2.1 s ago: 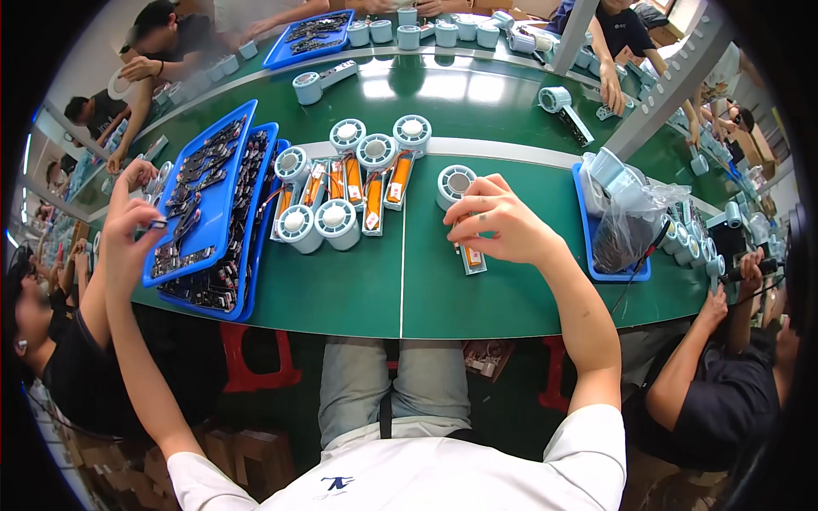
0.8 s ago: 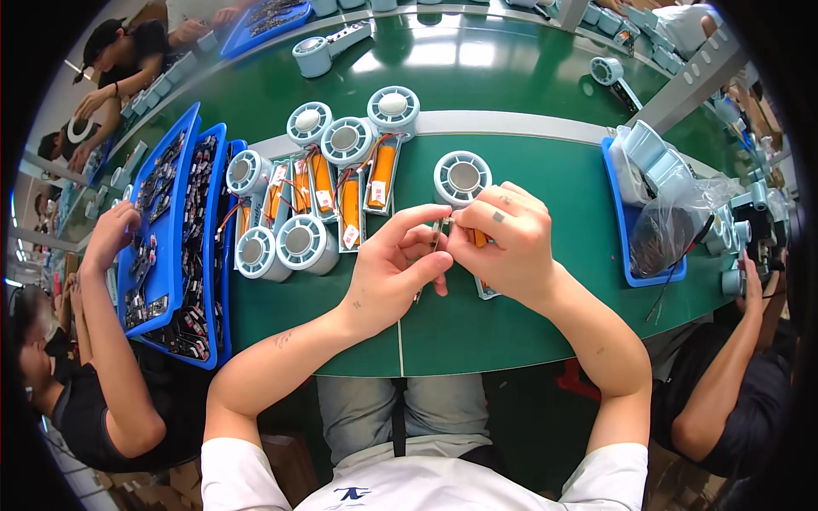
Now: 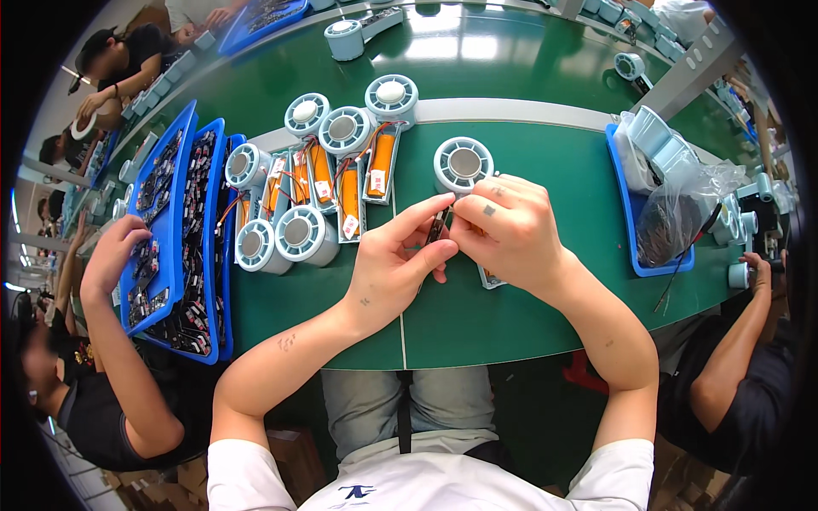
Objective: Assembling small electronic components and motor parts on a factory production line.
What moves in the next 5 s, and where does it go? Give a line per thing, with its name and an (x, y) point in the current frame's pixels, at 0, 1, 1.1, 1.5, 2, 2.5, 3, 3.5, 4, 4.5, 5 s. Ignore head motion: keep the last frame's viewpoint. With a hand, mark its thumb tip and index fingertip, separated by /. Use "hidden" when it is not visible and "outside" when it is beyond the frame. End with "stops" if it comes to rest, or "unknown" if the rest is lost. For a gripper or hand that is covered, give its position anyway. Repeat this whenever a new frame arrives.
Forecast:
narrow black circuit board: (436, 231) (438, 232) (436, 232) (437, 231) (438, 234) (434, 215) (504, 235) (536, 222) (536, 225) (535, 218) (510, 224)
left hand: (453, 248)/(451, 198) (450, 247)/(452, 200) (450, 246)/(452, 200) (446, 245)/(452, 200) (447, 248)/(454, 205) (438, 227)/(442, 186) (471, 209)/(487, 195) (468, 261)/(482, 248) (469, 274)/(477, 260) (472, 246)/(473, 235) (466, 228)/(465, 222)
right hand: (459, 218)/(477, 222) (458, 223)/(472, 222) (457, 223)/(471, 223) (459, 221)/(465, 220) (460, 224)/(466, 222) (473, 217)/(463, 203) (510, 184)/(494, 192) (517, 184)/(503, 192) (523, 219)/(499, 186) (509, 218)/(498, 182) (492, 245)/(500, 208)

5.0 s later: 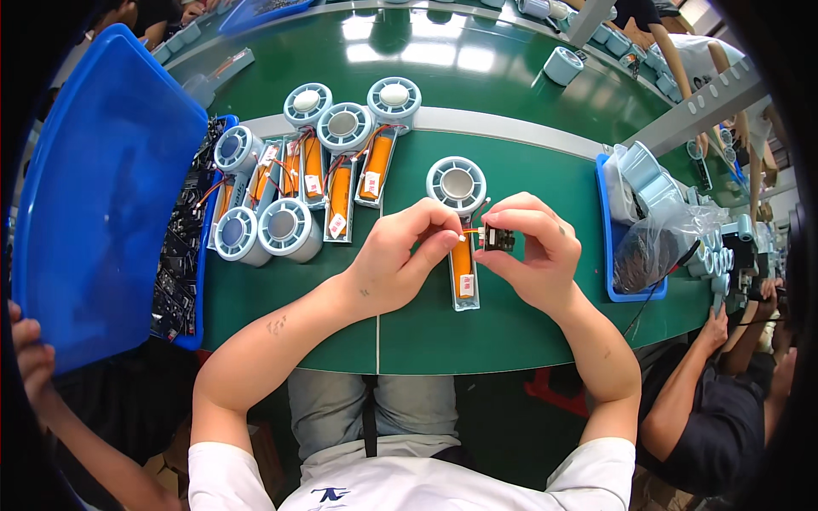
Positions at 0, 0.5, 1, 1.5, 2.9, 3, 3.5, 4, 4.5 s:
narrow black circuit board: (497, 239) (487, 252) (484, 256) (481, 263) (518, 227) (514, 231) (510, 241) (512, 278) (510, 282)
left hand: (453, 238)/(453, 232) (463, 243)/(460, 243) (468, 255)/(461, 251) (474, 257)/(476, 236) (468, 263)/(493, 238) (466, 261)/(487, 236) (483, 258)/(477, 254) (481, 256)/(474, 253) (472, 259)/(468, 254)
right hand: (475, 258)/(490, 222) (466, 268)/(483, 247) (465, 275)/(479, 255) (465, 288)/(481, 264) (496, 243)/(484, 213) (491, 249)/(479, 217) (508, 250)/(504, 214) (504, 267)/(495, 240) (502, 265)/(487, 242)

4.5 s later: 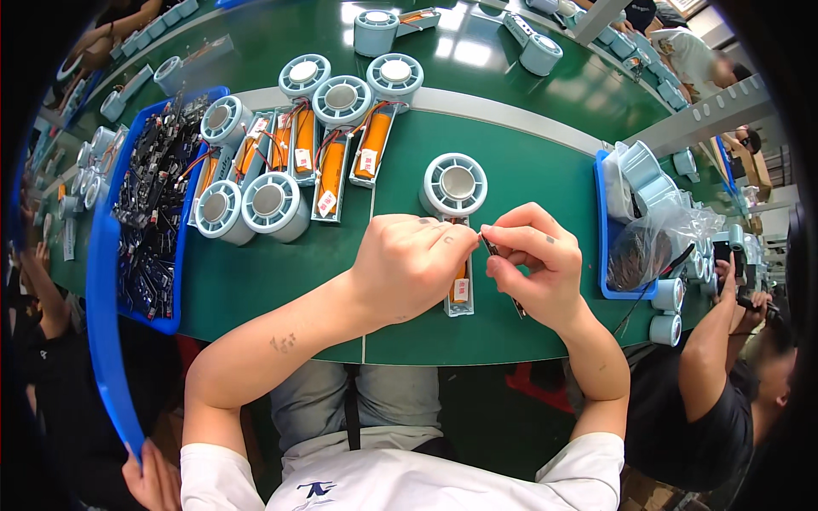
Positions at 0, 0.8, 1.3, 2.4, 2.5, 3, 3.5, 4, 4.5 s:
narrow black circuit board: (505, 272) (504, 281) (503, 274) (491, 249) (492, 250) (500, 251) (498, 246) (490, 235) (468, 232)
left hand: (466, 246)/(463, 241) (458, 250)/(453, 243) (468, 258)/(461, 226) (449, 228)/(449, 215) (442, 224)/(443, 213) (430, 248)/(446, 228) (434, 240)/(439, 223) (450, 230)/(445, 218) (455, 229)/(441, 218)
right hand: (496, 255)/(483, 230) (491, 267)/(478, 245) (489, 259)/(480, 237) (488, 249)/(481, 228) (488, 251)/(481, 231) (491, 248)/(485, 227) (482, 244)/(481, 226) (475, 228)/(480, 210) (467, 230)/(473, 215)

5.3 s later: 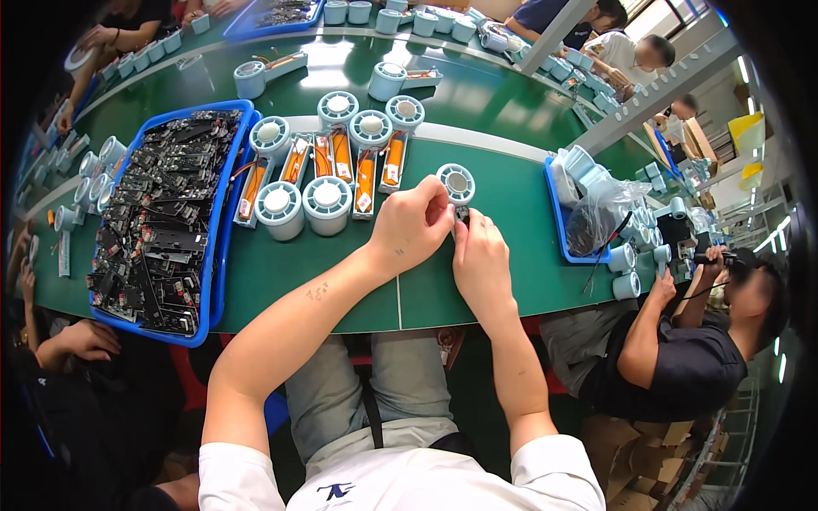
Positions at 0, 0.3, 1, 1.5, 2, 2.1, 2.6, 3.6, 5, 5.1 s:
light blue handheld fan body with orange battery: (460, 207) (481, 115) (503, 90) (519, 86) (519, 86) (519, 86) (519, 86) (519, 86) hidden hidden
light blue handheld fan body with orange battery: (399, 80) (399, 80) (399, 80) (441, 94) (435, 164) (435, 155) stops
light blue handheld fan body with orange battery: (266, 73) (266, 73) (266, 73) (266, 73) (266, 73) (266, 73) (349, 58) (476, 242) (465, 194) (465, 194)
left hand: (448, 208)/(438, 203) (449, 218)/(442, 216) (454, 229)/(451, 226) (452, 225)/(446, 223) (469, 240)/(452, 236) (468, 242)/(455, 236) (449, 219)/(449, 196) (202, 166)/(207, 139) (174, 167)/(175, 157) (172, 165)/(172, 155)
right hand: (461, 222)/(471, 209) (488, 123)/(493, 130) (500, 104)/(514, 104) (451, 112)/(427, 77) (430, 144)/(463, 145) (427, 109)/(451, 111) (376, 81)/(369, 49) (462, 215)/(491, 194) (474, 175)/(482, 173) (475, 176)/(483, 174)

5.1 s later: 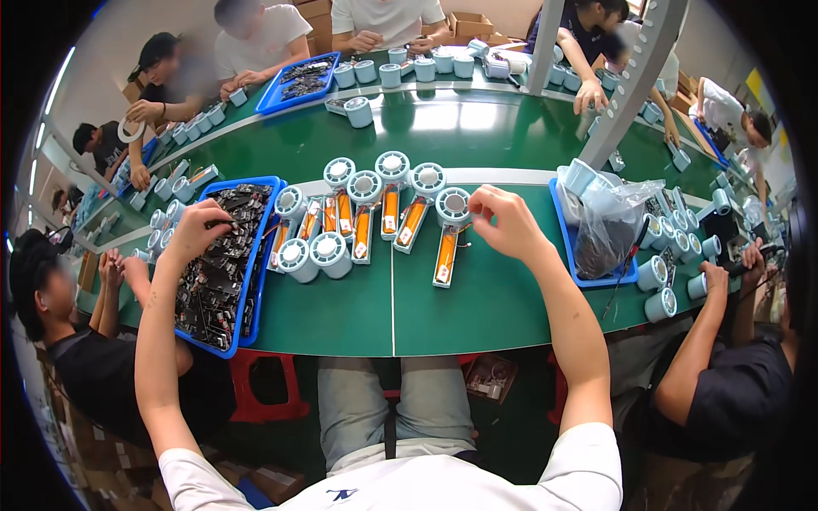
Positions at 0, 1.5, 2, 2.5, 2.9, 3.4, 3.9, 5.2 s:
narrow black circuit board: (219, 225) (428, 241) (437, 236) (440, 243) (440, 246) (436, 252) (435, 256) (435, 261)
left hand: (225, 223)/(224, 216) (433, 241)/(430, 235) (438, 243)/(445, 213) (444, 250)/(450, 222) (451, 256)/(452, 223) (449, 257)/(452, 227) stops
right hand: (469, 212)/(478, 209) (470, 234)/(466, 226) (458, 233)/(455, 222) (457, 234)/(454, 226) (459, 236)/(458, 229) (462, 239)/(460, 235) stops

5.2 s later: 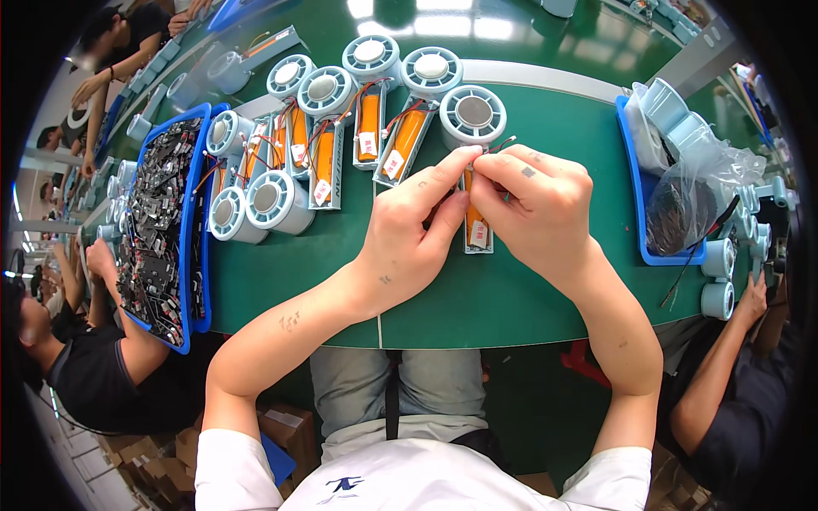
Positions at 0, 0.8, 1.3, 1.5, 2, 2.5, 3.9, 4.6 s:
narrow black circuit board: (445, 202) (464, 214) (558, 137) (549, 182) (519, 191) (521, 209) (502, 210) (510, 213)
left hand: (459, 200)/(472, 152) (459, 182)/(459, 121) (491, 186)/(499, 170) (488, 188)/(487, 176) (488, 217)/(488, 207) (486, 213)/(480, 204) (479, 211)/(470, 202) (488, 213)/(486, 199)
right hand: (482, 171)/(481, 167) (500, 157)/(482, 142) (530, 132)/(502, 108) (531, 152)/(503, 120) (523, 211)/(509, 172) (514, 223)/(500, 197) (507, 228)/(496, 204) (514, 231)/(501, 202)

